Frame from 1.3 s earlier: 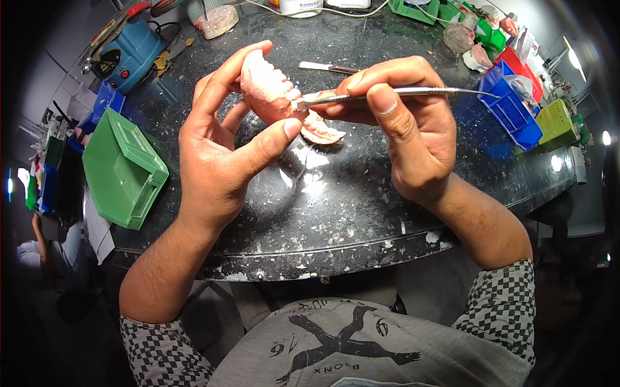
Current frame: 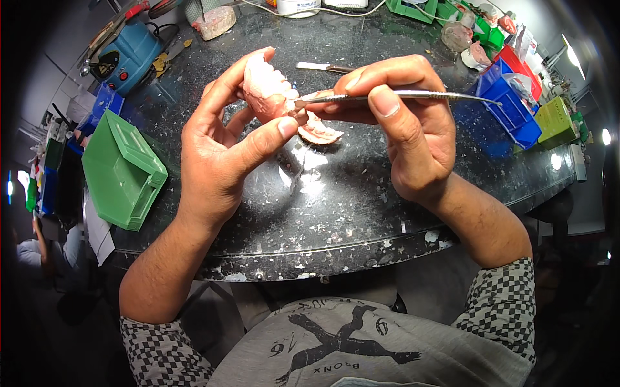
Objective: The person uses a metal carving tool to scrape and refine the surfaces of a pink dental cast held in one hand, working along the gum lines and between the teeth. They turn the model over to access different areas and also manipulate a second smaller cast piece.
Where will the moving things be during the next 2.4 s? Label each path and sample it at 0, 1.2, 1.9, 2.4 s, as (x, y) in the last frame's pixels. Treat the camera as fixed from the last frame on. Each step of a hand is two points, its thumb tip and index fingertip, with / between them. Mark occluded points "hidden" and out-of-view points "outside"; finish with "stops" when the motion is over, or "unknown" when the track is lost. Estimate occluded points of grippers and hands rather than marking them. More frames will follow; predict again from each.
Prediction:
large pink dental cast: (270, 92) (265, 126) (264, 133) (264, 131)
metal carving tool: (397, 95) (385, 132) (391, 135) (378, 133)
left hand: (292, 127)/(266, 60) (303, 139)/(301, 85) (226, 83)/(310, 89) (223, 81)/(304, 99)
right hand: (372, 97)/(354, 83) (354, 132)/(355, 101) (353, 127)/(353, 106) (348, 124)/(338, 100)

